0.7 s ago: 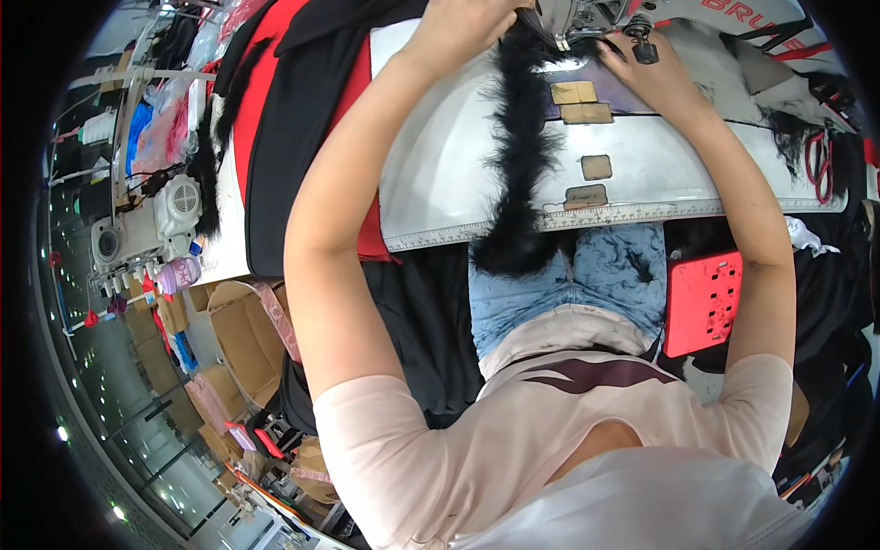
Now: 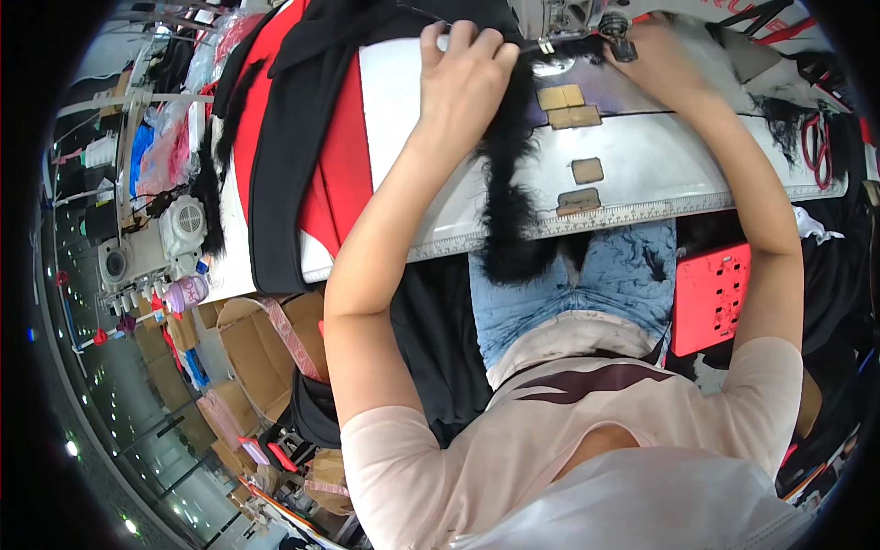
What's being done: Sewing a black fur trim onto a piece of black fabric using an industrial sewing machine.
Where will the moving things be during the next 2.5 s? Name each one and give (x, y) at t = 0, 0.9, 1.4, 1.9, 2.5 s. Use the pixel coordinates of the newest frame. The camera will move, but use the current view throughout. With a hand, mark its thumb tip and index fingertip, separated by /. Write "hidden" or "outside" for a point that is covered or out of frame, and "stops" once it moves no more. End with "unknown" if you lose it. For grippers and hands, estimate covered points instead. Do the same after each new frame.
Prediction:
black fur trim strip: (507, 154) (505, 179) (530, 159) (518, 163) (519, 159)
black fabric piece: (433, 14) (454, 11) (455, 15) stops
left hand: (506, 66)/(499, 63) (513, 75)/(531, 60) (540, 79)/(533, 66) (528, 76)/(536, 64) (533, 69)/(534, 56)
right hand: (609, 53)/(615, 43) (602, 83)/(571, 64) (602, 83)/(562, 69) (580, 75)/(574, 60) (591, 70)/(586, 57)

